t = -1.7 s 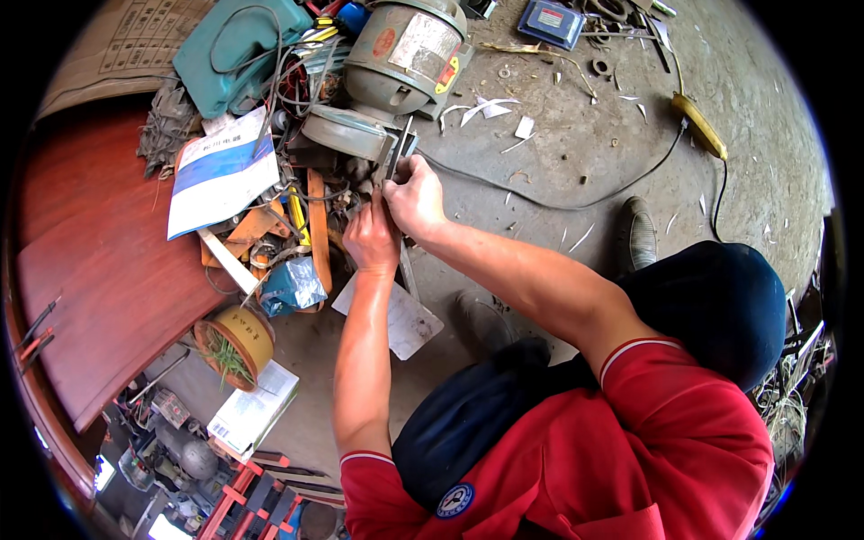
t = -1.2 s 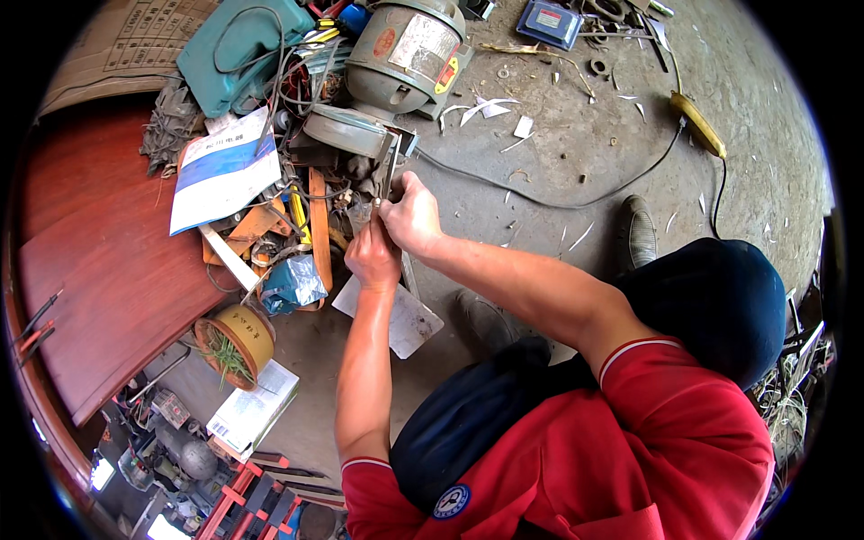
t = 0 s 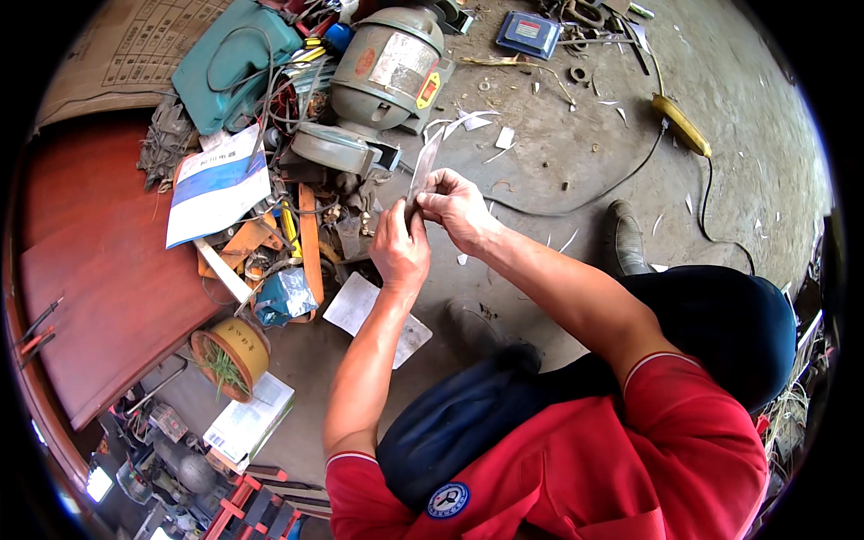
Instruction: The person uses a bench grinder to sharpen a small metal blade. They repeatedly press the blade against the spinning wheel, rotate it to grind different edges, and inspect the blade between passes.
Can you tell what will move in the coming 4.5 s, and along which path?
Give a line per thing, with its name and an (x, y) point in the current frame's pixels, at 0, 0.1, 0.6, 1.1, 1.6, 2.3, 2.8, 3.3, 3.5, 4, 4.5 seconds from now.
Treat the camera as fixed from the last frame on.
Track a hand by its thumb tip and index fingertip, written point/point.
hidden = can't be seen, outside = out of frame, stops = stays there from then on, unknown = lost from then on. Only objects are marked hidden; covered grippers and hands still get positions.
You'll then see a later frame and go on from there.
small metal knife blade: (425, 162) (433, 159) (448, 158) (421, 168) (406, 179) (404, 175) (398, 177) (403, 176) (395, 174) (380, 187) (377, 185)
left hand: (416, 214)/(402, 199) (422, 212)/(411, 200) (428, 207)/(424, 198) (420, 215)/(408, 207) (399, 226)/(391, 223) (406, 222)/(399, 223) (400, 223)/(395, 225) (403, 216)/(396, 216) (395, 219)/(389, 220) (389, 240)/(380, 236) (386, 237)/(377, 235)
right hand: (419, 196)/(423, 186) (427, 194)/(431, 184) (436, 189)/(436, 180) (416, 199)/(425, 194) (400, 204)/(402, 198) (401, 205)/(406, 202) (392, 211)/(390, 201) (400, 201)/(405, 205) (388, 204)/(392, 207) (377, 219)/(383, 211) (373, 218)/(379, 205)

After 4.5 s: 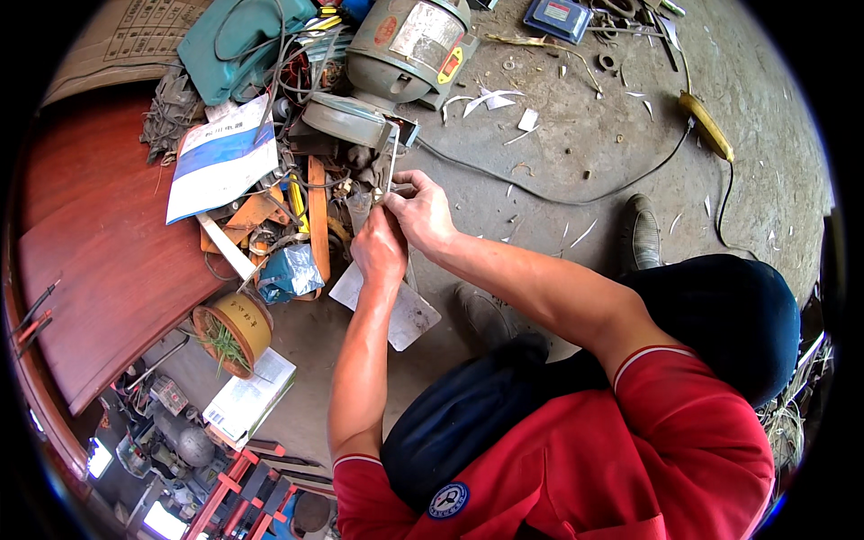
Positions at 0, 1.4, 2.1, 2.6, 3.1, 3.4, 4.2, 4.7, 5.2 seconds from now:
small metal knife blade: (391, 161) (398, 141) (405, 131) (410, 125) (406, 130) (403, 132) (394, 149) (390, 158) (387, 161)
left hand: (398, 215)/(389, 213) (393, 194)/(384, 186) (387, 179)/(380, 168) (385, 167)/(381, 165) (383, 174)/(380, 162) (382, 178)/(378, 165) (378, 197)/(372, 182) (380, 205)/(372, 192) (381, 211)/(373, 201)
right hand: (386, 195)/(393, 181) (385, 175)/(392, 164) (388, 161)/(398, 152) (392, 154)/(403, 146) (389, 159)/(400, 151) (388, 165)/(398, 155) (383, 183)/(392, 172) (380, 192)/(389, 182) (380, 197)/(389, 188)

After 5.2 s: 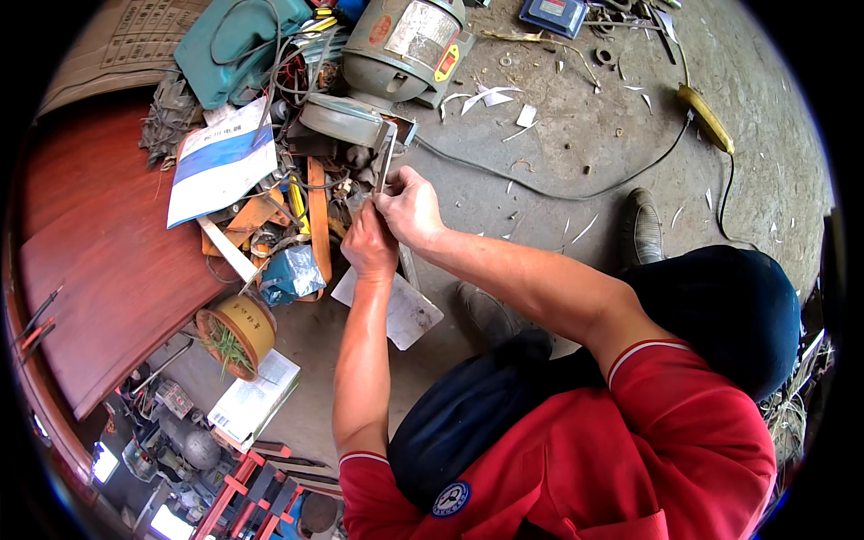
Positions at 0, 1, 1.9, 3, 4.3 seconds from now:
small metal knife blade: (386, 161) (406, 159) (388, 161) (386, 163) (393, 152)
left hand: (381, 211)/(373, 201) (399, 201)/(393, 203) (385, 211)/(379, 216) (399, 211)/(384, 218) (400, 196)/(386, 202)
right hand: (379, 196)/(388, 187) (401, 186)/(401, 178) (376, 200)/(382, 185) (379, 203)/(381, 191) (379, 184)/(385, 174)

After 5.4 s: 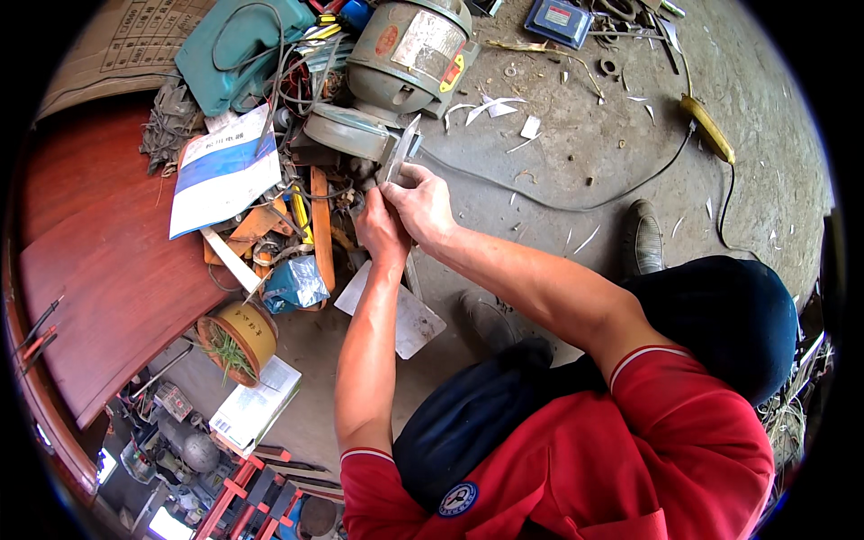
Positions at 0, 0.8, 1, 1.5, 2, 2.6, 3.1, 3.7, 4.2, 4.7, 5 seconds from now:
small metal knife blade: (402, 148) (407, 139) (408, 137) (403, 147) (399, 156) (394, 168) (394, 169) (395, 170) (394, 172) (397, 164) (398, 163)
left hand: (403, 192)/(390, 200) (402, 183)/(394, 185) (402, 181)/(393, 183) (401, 187)/(393, 192) (398, 200)/(390, 203) (402, 212)/(389, 215) (404, 219)/(391, 221) (411, 218)/(397, 224) (409, 220)/(396, 226) (407, 213)/(395, 218) (408, 211)/(395, 216)
right hand: (384, 185)/(391, 172) (388, 177)/(394, 162) (391, 173)/(394, 159) (387, 185)/(391, 172) (386, 197)/(388, 180) (384, 212)/(385, 194) (382, 202)/(394, 185) (384, 202)/(391, 189) (383, 205)/(390, 194) (383, 197)/(391, 185) (384, 195)/(392, 185)

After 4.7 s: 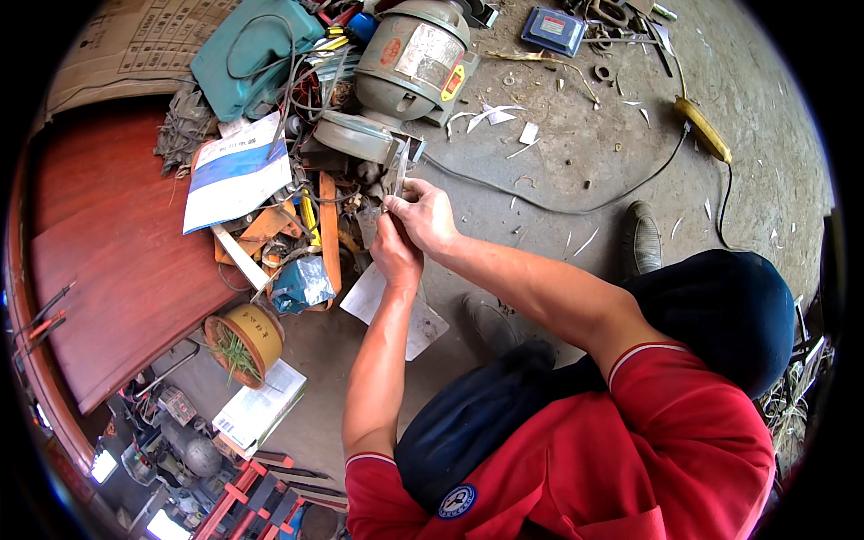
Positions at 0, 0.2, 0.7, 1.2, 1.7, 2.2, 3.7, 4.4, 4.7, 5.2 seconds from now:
small metal knife blade: (401, 170) (402, 168) (403, 163) (405, 157) (407, 153) (409, 147) (409, 151) (405, 158) (405, 160) (401, 166)
left hand: (411, 217)/(399, 221) (411, 214)/(399, 219) (413, 210)/(400, 213) (416, 203)/(401, 208) (409, 195)/(396, 202) (402, 186)/(395, 188) (396, 187)/(396, 191) (394, 195)/(395, 202) (396, 198)/(395, 205) (396, 208)/(394, 208)
right hand: (388, 200)/(396, 190) (389, 199)/(396, 190) (388, 194)/(395, 186) (390, 189)/(397, 179) (392, 187)/(397, 175) (392, 180)/(402, 167) (393, 185)/(402, 174) (392, 194)/(398, 184) (392, 198)/(397, 186) (391, 206)/(392, 193)

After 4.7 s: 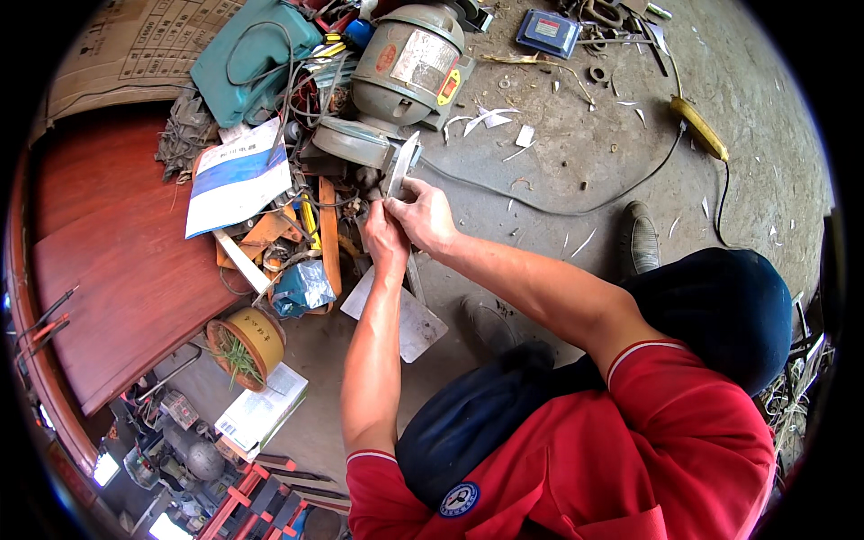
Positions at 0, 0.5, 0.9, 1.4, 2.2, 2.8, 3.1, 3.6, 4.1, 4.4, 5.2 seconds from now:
left hand: (394, 202)/(393, 209) (394, 212)/(392, 212) (395, 218)/(394, 223) (405, 212)/(405, 211) (408, 217)/(406, 213) (408, 219)/(406, 217) (409, 225)/(404, 218) (412, 226)/(404, 219) (414, 220)/(405, 217) (411, 215)/(404, 214) (415, 208)/(403, 208)

